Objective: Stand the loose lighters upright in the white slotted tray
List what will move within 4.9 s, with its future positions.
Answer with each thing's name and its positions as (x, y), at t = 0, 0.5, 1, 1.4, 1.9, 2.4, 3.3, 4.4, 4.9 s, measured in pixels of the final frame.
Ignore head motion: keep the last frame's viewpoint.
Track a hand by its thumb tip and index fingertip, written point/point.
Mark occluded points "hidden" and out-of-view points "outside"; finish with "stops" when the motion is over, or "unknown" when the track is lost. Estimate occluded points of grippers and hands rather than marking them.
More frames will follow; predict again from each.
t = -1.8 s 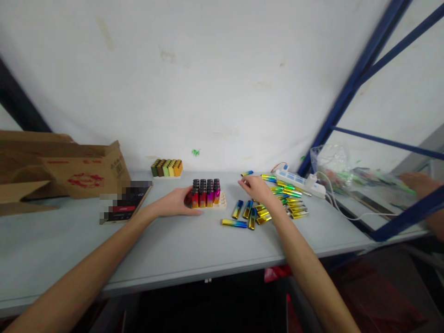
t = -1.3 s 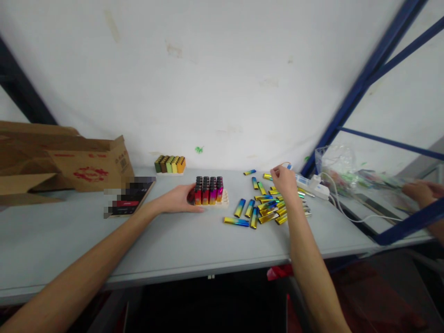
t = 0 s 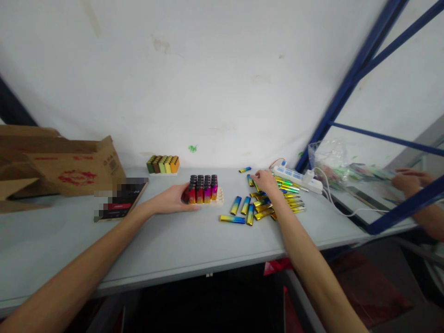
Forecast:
blue and gold lighter: (250, 180) (244, 172) (237, 175) (233, 181) (225, 184) (213, 194) (210, 197) stops
blue and gold lighter: (232, 219) (232, 219) (232, 219) (232, 219) (232, 219) (232, 219) (232, 220) (233, 177) (236, 179)
right hand: (251, 176)/(256, 177) (243, 175)/(244, 171) (231, 171)/(233, 179) (228, 180)/(234, 187) (220, 182)/(220, 181) (216, 191)/(218, 185) (231, 225)/(230, 216) (227, 175)/(229, 178) (227, 176)/(236, 187)

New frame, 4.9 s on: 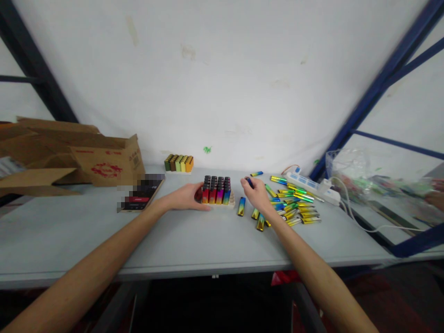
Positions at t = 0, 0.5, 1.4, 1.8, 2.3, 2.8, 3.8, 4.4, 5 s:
blue and gold lighter: (249, 182) (245, 179) (232, 185) (232, 188) (231, 185) (231, 185) (231, 185) hidden hidden
blue and gold lighter: (241, 206) (241, 206) (241, 206) (241, 206) (240, 207) (242, 184) (247, 180) (233, 188) (233, 188)
right hand: (240, 179)/(248, 190) (240, 177)/(238, 180) (230, 187)/(231, 186) (230, 194)/(231, 191) (236, 201)/(240, 193) (239, 181)/(239, 184) (240, 177)/(243, 181) (234, 183)/(234, 185) (234, 187)/(234, 187)

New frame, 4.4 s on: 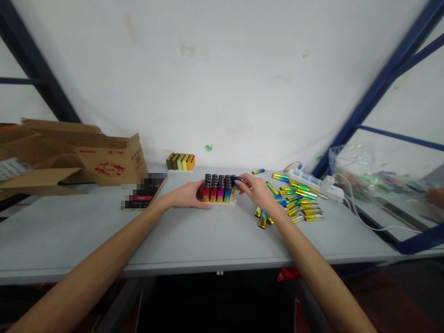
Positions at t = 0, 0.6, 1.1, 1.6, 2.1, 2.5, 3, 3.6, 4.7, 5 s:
blue and gold lighter: (258, 211) (258, 211) (258, 211) (258, 211) (258, 211) (254, 204) (249, 182) (248, 180) (241, 184) (235, 188)
right hand: (236, 181)/(236, 183) (236, 185)/(235, 185) (233, 191)/(237, 191) (252, 195)/(259, 193) (252, 195)/(259, 191) (244, 196)/(245, 193) (244, 173)/(243, 176) (239, 175)/(244, 186) (238, 179)/(239, 179) (233, 186)/(236, 183)

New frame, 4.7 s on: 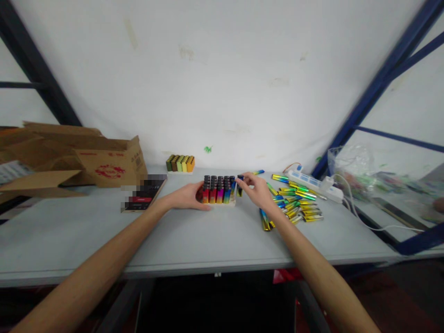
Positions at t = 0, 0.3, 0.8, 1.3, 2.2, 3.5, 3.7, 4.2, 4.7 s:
blue and gold lighter: (264, 220) (264, 220) (264, 220) (264, 220) (264, 220) (249, 176) (252, 179) (251, 179) (241, 185)
right hand: (237, 180)/(238, 180) (233, 187)/(235, 185) (236, 191)/(237, 190) (233, 197)/(238, 197) (259, 215)/(270, 213) (245, 168)/(246, 179) (242, 174)/(250, 187) (243, 174)/(246, 183) (240, 181)/(240, 182)

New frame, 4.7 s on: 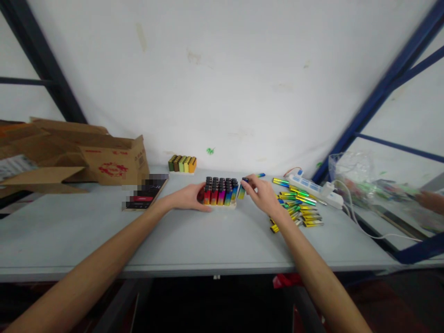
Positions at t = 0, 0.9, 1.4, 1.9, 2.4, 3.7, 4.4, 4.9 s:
blue and gold lighter: (243, 188) (235, 194) stops
blue and gold lighter: (260, 175) (260, 175) (260, 175) (258, 176) (252, 185) (256, 181) (252, 183) (251, 184)
right hand: (242, 184)/(242, 184) (234, 193)/(238, 196) (254, 180)/(259, 186) (255, 181)/(254, 174) (255, 182)/(256, 182) (248, 177)/(254, 189) (244, 179)/(252, 191) (242, 181)/(252, 192)

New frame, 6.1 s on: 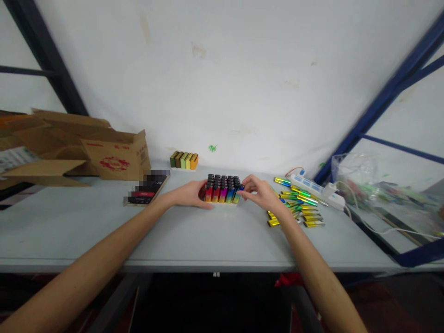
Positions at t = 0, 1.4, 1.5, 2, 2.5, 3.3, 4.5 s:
white slotted tray with lighters: (222, 198) (221, 197) (222, 197) (223, 194) (223, 190) (221, 177) (222, 177)
empty white slotted tray: hidden hidden hidden (221, 201) (221, 201) (221, 201) (231, 199)
left hand: (212, 208)/(213, 188) (213, 208)/(212, 189) (212, 208)/(212, 189) (212, 202)/(210, 188) (213, 198)/(211, 186) (214, 185)/(211, 177) (218, 204)/(222, 187)
right hand: (238, 193)/(242, 187) (234, 198)/(239, 190) (233, 202)/(239, 178) (227, 204)/(230, 183) (229, 199)/(229, 178) (225, 188)/(229, 171) (279, 204)/(277, 199)

